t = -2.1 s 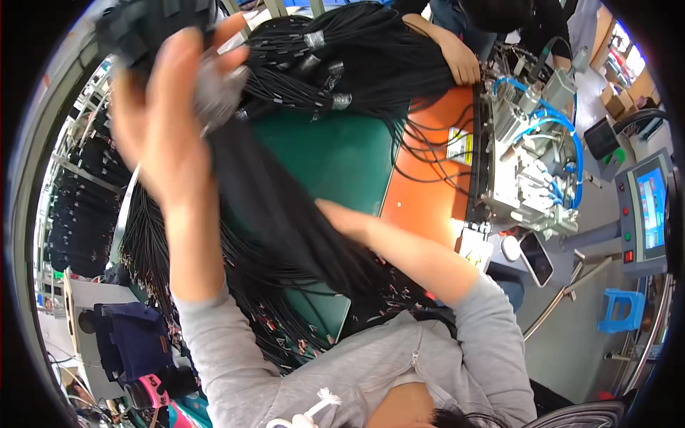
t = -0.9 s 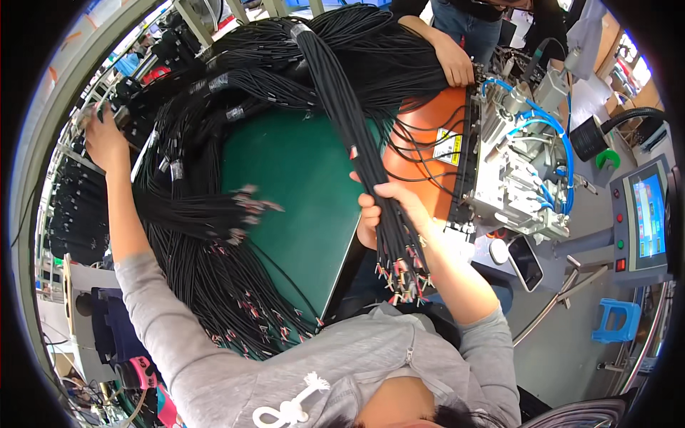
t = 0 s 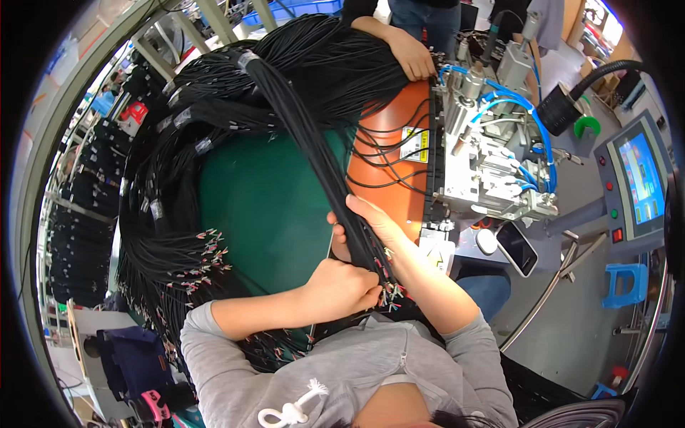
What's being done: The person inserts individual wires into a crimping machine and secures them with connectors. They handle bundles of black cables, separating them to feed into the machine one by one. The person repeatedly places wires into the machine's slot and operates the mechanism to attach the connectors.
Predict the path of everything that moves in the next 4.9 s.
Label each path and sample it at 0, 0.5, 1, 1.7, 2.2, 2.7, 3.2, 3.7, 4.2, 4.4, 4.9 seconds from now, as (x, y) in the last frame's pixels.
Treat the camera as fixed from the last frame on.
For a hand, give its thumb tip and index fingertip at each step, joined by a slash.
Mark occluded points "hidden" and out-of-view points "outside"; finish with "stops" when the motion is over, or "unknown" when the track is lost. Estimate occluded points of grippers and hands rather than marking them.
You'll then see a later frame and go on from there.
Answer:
bundle of black cables: (300, 128) (288, 139) (296, 141) (301, 138) (337, 146) (362, 160) (372, 167) (355, 156) (372, 172) (372, 175) (371, 180)
single black cable: hidden hidden hidden hidden hidden hidden (432, 220) (444, 232) (449, 231) stops
left hand: (375, 291)/(361, 292) (279, 139)/(308, 140) (312, 160)/(314, 160) (329, 182)/(327, 176) (303, 185)/(283, 147) (428, 238)/(449, 226) (436, 259)/(435, 248) (435, 238)/(447, 226) (442, 242)/(442, 232) (440, 242)/(438, 235) (432, 245)/(445, 235)
right hand: (351, 195)/(334, 208) (332, 237)/(324, 234) (325, 180)/(337, 180) (334, 161)/(330, 165) (436, 245)/(410, 239) (477, 258)/(472, 244) (459, 253)/(465, 246) (446, 249)/(451, 239) (451, 234)/(454, 230) (450, 235)/(458, 233) (456, 240)/(463, 243)

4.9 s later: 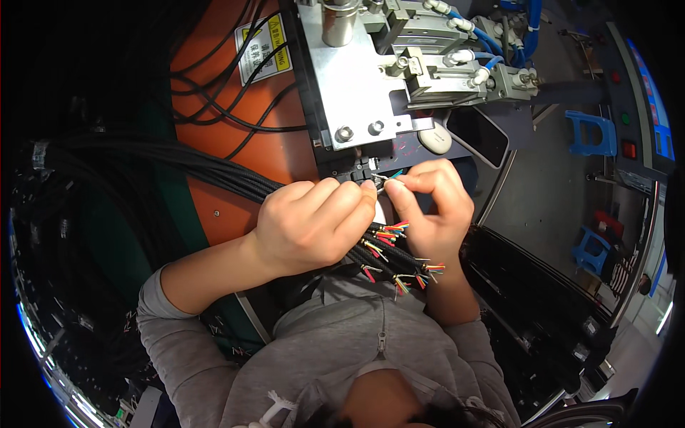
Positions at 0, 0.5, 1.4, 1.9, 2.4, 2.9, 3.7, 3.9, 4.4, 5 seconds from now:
bundle of black cables: (203, 166) (199, 167) (199, 160) (180, 152) (198, 159) (192, 156) (195, 160) (197, 164) stops
single black cable: (378, 184) (367, 168) (358, 159) (269, 144) stops
single black cable: hidden hidden hidden hidden (371, 199) (370, 199) (380, 181) (373, 166) (361, 166) (357, 165)
left hand: (350, 208)/(365, 187) (348, 189)/(374, 176) (344, 185)/(358, 166) (330, 191)/(339, 166) (352, 216)/(369, 187) (362, 208)/(364, 187) (348, 195)/(369, 176) (346, 188)/(375, 173) (341, 185)/(369, 168) (331, 195)/(344, 173)
right hand: (387, 183)/(401, 185) (388, 166)/(392, 166) (377, 155)/(381, 160) (367, 212)/(359, 193) (372, 205)/(387, 190) (374, 201)/(400, 176) (391, 185)/(396, 182) (390, 169)/(394, 165) (382, 162)/(388, 165) (375, 155)/(379, 159)

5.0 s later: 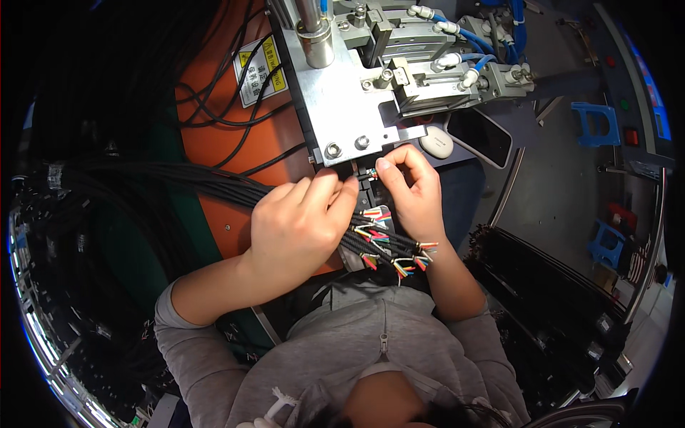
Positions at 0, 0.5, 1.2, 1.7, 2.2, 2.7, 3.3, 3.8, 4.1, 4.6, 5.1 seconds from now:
bundle of black cables: (209, 182) (198, 180) (201, 182) (206, 183) (205, 185) (206, 186) (189, 176) (193, 179) (188, 176) (172, 179) (183, 183)
single black cable: (360, 175) (275, 158) (275, 158) (275, 158) (275, 158) (275, 158) (275, 158) (275, 158) hidden hidden hidden
single black cable: hidden hidden (368, 195) (369, 193) (374, 179) (363, 176) (362, 174) (360, 176) (277, 162) hidden hidden
single black cable: hidden hidden hidden hidden hidden hidden hidden hidden hidden (389, 196) (373, 205)
left hand: (335, 206)/(346, 184) (341, 212)/(357, 180) (358, 205)/(350, 191) (353, 213)/(349, 203) (348, 206)/(374, 187) (345, 197)/(371, 176) (348, 200)/(364, 178) (334, 203)/(338, 187) (337, 204)/(344, 184) (365, 229)/(383, 204) (360, 220)/(358, 198)
right hand: (376, 165)/(382, 169) (371, 219)/(367, 201) (367, 197)/(385, 183) (376, 190)/(393, 185) (388, 177)/(393, 174) (383, 170)/(389, 171) (379, 167)/(385, 167) (385, 164)/(389, 166) (373, 214)/(371, 198) (400, 202)/(410, 193) (374, 215)/(399, 196)

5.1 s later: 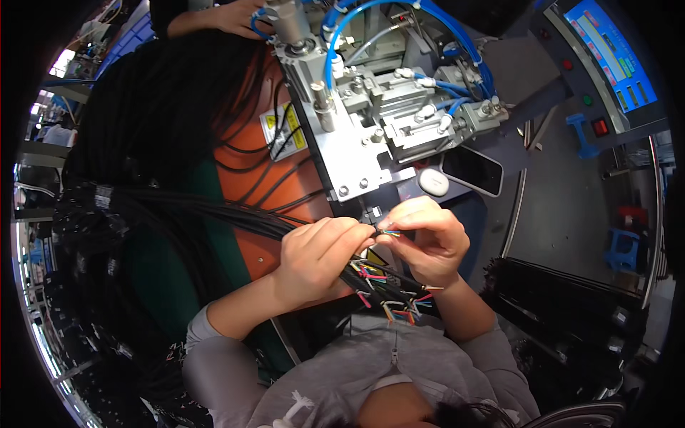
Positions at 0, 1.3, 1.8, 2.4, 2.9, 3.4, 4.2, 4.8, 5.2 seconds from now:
bundle of black cables: (230, 214) (238, 217) (240, 224) (241, 216) (241, 221) (243, 216) (237, 212) (241, 218) (240, 228)
single black cable: (377, 230) (380, 223) (370, 213) (372, 213) (293, 210) hidden hidden hidden hidden
single black cable: hidden hidden hidden hidden (388, 242) (390, 230) (372, 227) (383, 219) (367, 215)
left hand: (369, 246)/(365, 226) (361, 249)/(371, 223) (359, 239)/(376, 214) (357, 231)/(368, 215) (344, 236)/(346, 223) (373, 255)/(387, 233) (371, 246)/(361, 240) (367, 254)/(378, 226) (349, 238)/(373, 216)
right hand: (378, 238)/(395, 221) (391, 224)/(399, 221) (388, 211)/(394, 212) (384, 208)/(387, 210) (392, 218)/(396, 208) (396, 237)/(397, 226) (379, 226)/(389, 221) (398, 222)/(402, 220) (387, 212)/(392, 212)

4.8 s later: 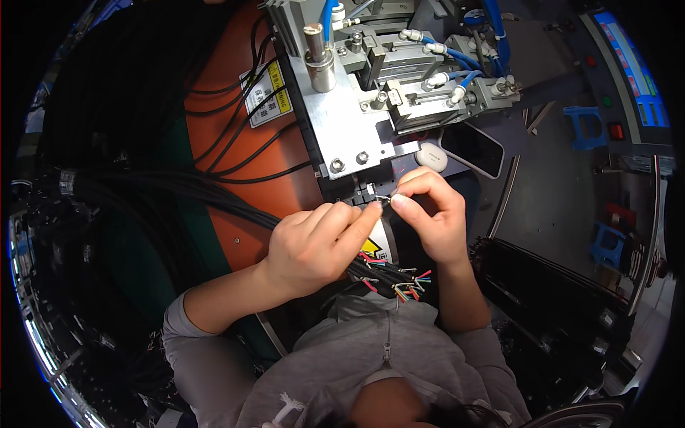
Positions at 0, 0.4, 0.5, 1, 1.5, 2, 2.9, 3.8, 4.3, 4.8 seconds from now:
single black cable: (380, 200) (360, 193) (359, 192) (365, 190) (359, 193) (300, 185) (300, 185) (300, 185) hidden hidden
single black cable: hidden hidden hidden hidden hidden hidden (363, 205) (362, 192) (368, 189) (285, 176)
left hand: (358, 237)/(373, 207) (338, 217)/(366, 193) (337, 217)/(365, 193) (348, 214)/(358, 194) (331, 220)/(342, 199) (345, 225)/(359, 199) (352, 218)/(350, 208) (349, 210)/(369, 194) (347, 210)/(359, 193) (339, 213)/(338, 199)
right hand: (394, 202)/(399, 200) (382, 189)/(387, 189) (382, 190)/(386, 190) (380, 186)/(381, 188) (376, 182)/(381, 182) (365, 228)/(369, 215) (368, 201)/(379, 198) (382, 188)/(387, 190) (378, 181)/(380, 185) (364, 230)/(360, 214)

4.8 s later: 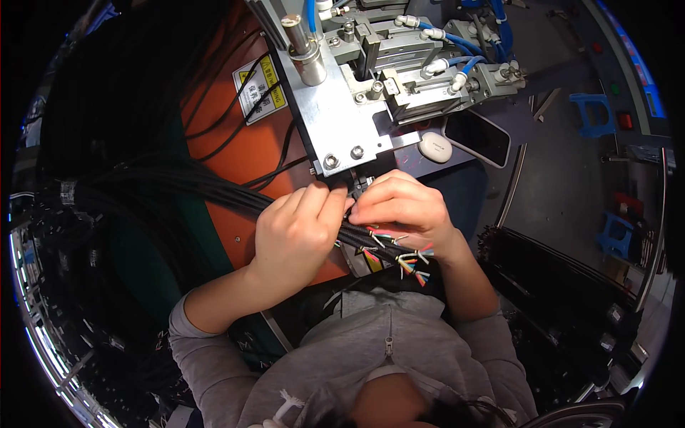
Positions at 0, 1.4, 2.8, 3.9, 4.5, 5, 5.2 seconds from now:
single black cable: hidden (381, 196) (365, 182) (277, 169) stops
single black cable: hidden hidden hidden (369, 208) (368, 199) (371, 185) (368, 182)
left hand: (340, 208)/(338, 194) (351, 223)/(368, 195) (340, 210)/(353, 191) (360, 218)/(356, 199) (355, 218)/(357, 198) (351, 217)/(366, 192) (349, 209)/(366, 187)
right hand: (366, 225)/(361, 210) (390, 193)/(391, 193) (375, 175)/(380, 175) (372, 206)/(384, 183) (376, 197)/(391, 192) (385, 181)/(389, 177) (384, 182)/(389, 184)

